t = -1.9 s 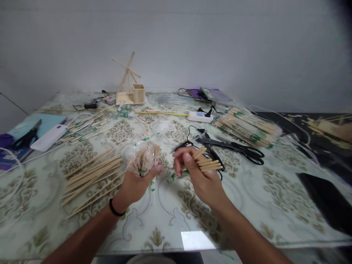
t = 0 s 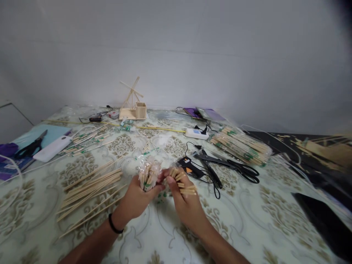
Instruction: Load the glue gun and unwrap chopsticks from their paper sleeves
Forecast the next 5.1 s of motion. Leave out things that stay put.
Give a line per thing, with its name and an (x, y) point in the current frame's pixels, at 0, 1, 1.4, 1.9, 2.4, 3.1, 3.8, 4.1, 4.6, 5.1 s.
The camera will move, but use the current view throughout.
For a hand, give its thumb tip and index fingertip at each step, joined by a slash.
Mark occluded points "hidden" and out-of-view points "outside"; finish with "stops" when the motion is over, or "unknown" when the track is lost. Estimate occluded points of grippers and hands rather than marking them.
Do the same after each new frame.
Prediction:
bundle of chopsticks in clear sleeves: (148, 174) (149, 172) (149, 173) (153, 176) (146, 173) (150, 179) (146, 174) (147, 172) (148, 173) (156, 172)
bundle of chopsticks with bare ends: (183, 183) (187, 197) (185, 180) (186, 184) (189, 195) (184, 180) (179, 185) (175, 178) (181, 175) (187, 173)
left hand: (163, 184)/(165, 179) (162, 181)/(160, 180) (161, 182)/(161, 175) (163, 185)/(165, 178) (156, 183)/(159, 182) (165, 186)/(167, 176) (164, 183)/(163, 180) (161, 182)/(162, 175) (161, 186)/(162, 180) (164, 186)/(164, 178)
right hand: (169, 175)/(161, 179) (169, 190)/(161, 193) (170, 176)/(167, 175) (170, 177)/(165, 181) (169, 185)/(164, 183) (165, 175)/(167, 176) (163, 181)/(162, 187) (161, 176)/(160, 182) unknown

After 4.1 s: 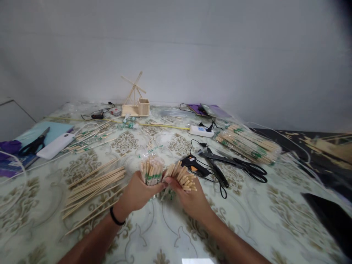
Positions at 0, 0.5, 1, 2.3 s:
bundle of chopsticks in clear sleeves: (151, 171) (152, 172) (161, 170) (150, 168)
bundle of chopsticks with bare ends: (181, 177) (187, 175) (193, 172) (189, 166)

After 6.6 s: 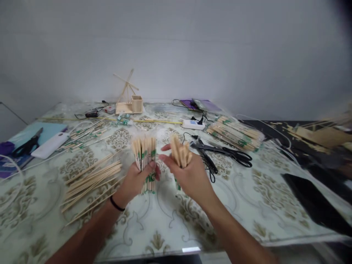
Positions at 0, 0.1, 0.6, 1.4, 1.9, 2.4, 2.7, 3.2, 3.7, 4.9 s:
bundle of chopsticks in clear sleeves: (145, 158) (148, 161) (149, 164) stops
bundle of chopsticks with bare ends: (180, 156) (181, 157) (183, 167) (179, 170) (174, 168) (176, 169) (183, 165) (181, 169) (172, 173) (178, 170)
left hand: (156, 163)/(158, 162) (160, 167)/(161, 166) (162, 171)/(161, 165) (164, 175)/(164, 166) (163, 175)/(162, 165) (162, 177)/(161, 169) (164, 180)/(163, 170) (164, 180)/(162, 172) (164, 182)/(162, 176) (166, 178)/(161, 172)
right hand: (155, 159)/(157, 154) (160, 158)/(163, 151) (164, 166)/(163, 166) (163, 168)/(168, 178) (161, 170)/(163, 175) (159, 171)/(162, 176) (161, 166)/(164, 167) (161, 169)/(166, 175) (157, 174)/(162, 179) (164, 171)/(161, 172)

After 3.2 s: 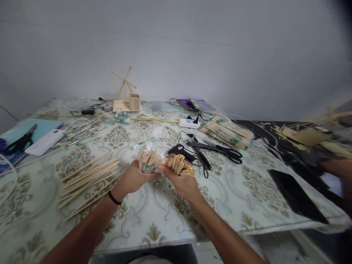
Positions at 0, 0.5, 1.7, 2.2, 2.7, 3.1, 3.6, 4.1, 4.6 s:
bundle of chopsticks in clear sleeves: (149, 161) (147, 162) (148, 162) (149, 160) (145, 160) (141, 161) stops
bundle of chopsticks with bare ends: (178, 165) (169, 169) (175, 166) (169, 162) (174, 160) (175, 161) (176, 162) (171, 166) (176, 162)
left hand: (162, 176)/(160, 168) (162, 178)/(159, 172) (163, 173)/(159, 168) (162, 170)/(160, 162) (159, 167)/(157, 160) (156, 164)/(154, 163) (157, 164)/(156, 163) (156, 168)/(151, 170) (159, 168)/(156, 167)
right hand: (159, 165)/(164, 171) (155, 170)/(160, 175) (162, 167)/(159, 168) (158, 165)/(158, 167) (157, 160)/(157, 161) (159, 161)/(157, 167) (158, 161)/(161, 168) (156, 164)/(156, 168) (161, 163)/(157, 161)

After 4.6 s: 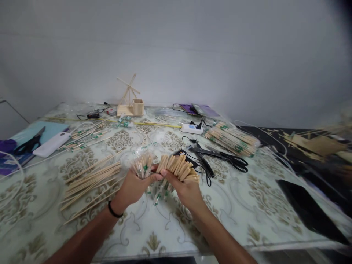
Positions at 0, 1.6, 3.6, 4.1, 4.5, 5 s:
bundle of chopsticks in clear sleeves: (142, 166) (135, 170) hidden (155, 179) (155, 169) (145, 165)
bundle of chopsticks with bare ends: (177, 168) (175, 161) (182, 177) (181, 180) (182, 170) (183, 160)
left hand: (161, 174)/(157, 172) (156, 168)/(156, 166) unknown
right hand: (162, 169)/(159, 167) (159, 159)/(162, 168) (163, 171)/(161, 172) (163, 170)/(164, 177) unknown

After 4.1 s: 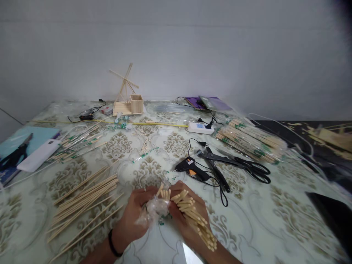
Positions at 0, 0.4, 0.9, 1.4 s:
bundle of chopsticks in clear sleeves: (156, 207) (156, 190) (144, 186) hidden
bundle of chopsticks with bare ends: (191, 213) (192, 201) (193, 187) (183, 194)
left hand: (167, 200)/(165, 206) (166, 194)/(168, 199) (158, 193)/(159, 201) unknown

